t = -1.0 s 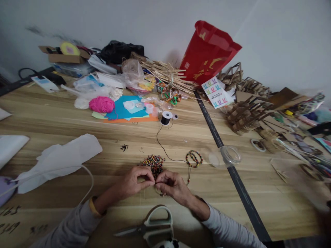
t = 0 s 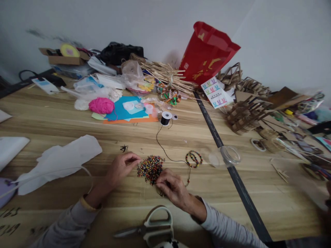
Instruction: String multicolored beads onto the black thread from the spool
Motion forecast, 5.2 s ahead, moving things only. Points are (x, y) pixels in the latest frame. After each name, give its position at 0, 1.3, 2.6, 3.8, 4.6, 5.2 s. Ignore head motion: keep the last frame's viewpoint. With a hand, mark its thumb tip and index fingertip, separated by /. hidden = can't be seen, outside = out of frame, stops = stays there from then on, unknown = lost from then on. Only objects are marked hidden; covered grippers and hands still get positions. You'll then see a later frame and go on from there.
small reddish bead: hidden (148, 173) (154, 183) (153, 183) (155, 186) hidden
left hand: (140, 160)/(140, 162) (148, 174)/(147, 173) (152, 183)/(153, 183) (153, 184)/(152, 183) (153, 186)/(154, 186) (155, 186)/(154, 188)
right hand: (159, 184)/(157, 187) (162, 180)/(162, 184) (161, 183)/(160, 187) (160, 184)/(160, 187) (158, 189)/(158, 189) (157, 192)/(158, 191)

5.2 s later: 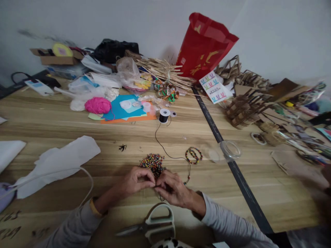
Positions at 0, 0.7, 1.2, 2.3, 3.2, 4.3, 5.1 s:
black thread strung with beads: (161, 196) (160, 193) (160, 192) (163, 191) (166, 190) stops
left hand: (154, 185)/(154, 186) (156, 184)/(153, 186) (154, 182)/(151, 185) (136, 167)/(138, 169) (136, 168)/(138, 170) (137, 168)/(138, 171) (142, 174)/(142, 177)
right hand: (157, 190)/(158, 189) (156, 188)/(156, 188) (158, 186)/(156, 187) (159, 182)/(158, 181) (162, 174)/(162, 178) (163, 170)/(164, 172) (162, 170)/(163, 172)

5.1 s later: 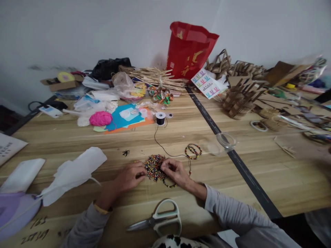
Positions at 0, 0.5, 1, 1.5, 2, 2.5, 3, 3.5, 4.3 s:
black thread strung with beads: (168, 185) (168, 185) (167, 186) (167, 187) (164, 186) (161, 186) stops
left hand: (145, 174)/(146, 177) (145, 173)/(146, 176) (152, 176)/(153, 176) (154, 177)/(155, 178) (155, 181)/(157, 180) (155, 179)/(156, 179) (154, 178)/(156, 178) (154, 179)/(157, 179) (155, 180)/(156, 182)
right hand: (161, 168)/(163, 170) (161, 168)/(163, 170) (161, 171)/(163, 173) (161, 171)/(163, 173) (161, 175)/(163, 178) (160, 178)/(162, 181) stops

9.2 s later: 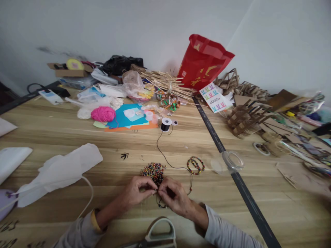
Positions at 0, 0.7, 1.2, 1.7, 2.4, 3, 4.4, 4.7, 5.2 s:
left hand: (154, 192)/(156, 191) (154, 191)/(156, 191) (155, 191)/(157, 191) (156, 191)/(157, 192) (156, 195)/(155, 197) (157, 198)/(155, 201) (143, 179)/(142, 180) (138, 184)/(137, 187) (138, 184)/(138, 188)
right hand: (160, 192)/(160, 196) (160, 191)/(161, 195) (160, 192)/(160, 194) (159, 193)/(160, 195) (158, 199)/(159, 198) (157, 214)/(162, 204) (158, 194)/(160, 194) stops

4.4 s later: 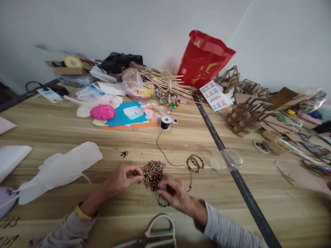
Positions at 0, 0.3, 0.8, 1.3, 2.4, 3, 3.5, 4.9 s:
left hand: (143, 176)/(142, 178) (138, 182)/(137, 185) (138, 182)/(138, 186) (140, 181)/(140, 186) (153, 192)/(154, 195) (153, 193)/(154, 196) (152, 192)/(153, 197) (139, 172)/(139, 176)

